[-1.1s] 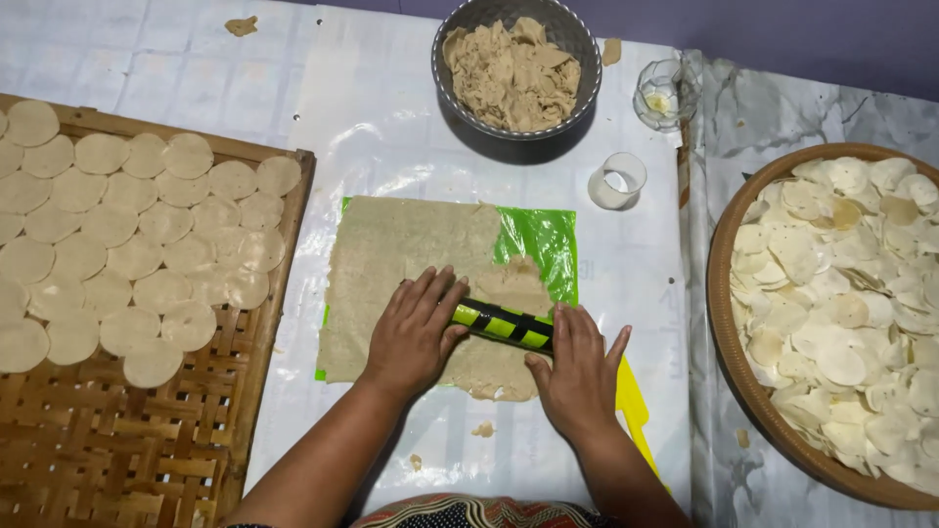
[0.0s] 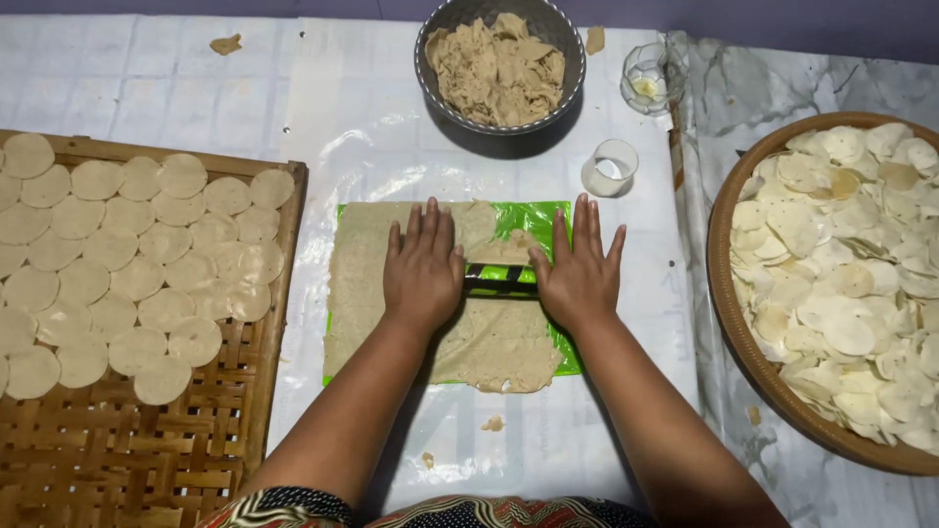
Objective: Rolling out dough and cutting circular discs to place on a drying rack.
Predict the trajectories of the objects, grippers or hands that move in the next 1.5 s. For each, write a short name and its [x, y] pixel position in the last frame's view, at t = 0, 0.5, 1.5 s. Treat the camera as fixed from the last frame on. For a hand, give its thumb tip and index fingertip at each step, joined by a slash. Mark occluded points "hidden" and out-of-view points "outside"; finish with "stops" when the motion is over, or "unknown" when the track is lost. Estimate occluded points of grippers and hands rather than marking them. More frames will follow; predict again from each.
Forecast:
green and black striped rolling pin: [500, 280] [502, 276] [490, 360]
left hand: [460, 251]/[446, 213] [462, 245]/[451, 208] [449, 350]/[441, 306]
right hand: [531, 251]/[560, 215] [525, 263]/[555, 223] [525, 342]/[534, 302]

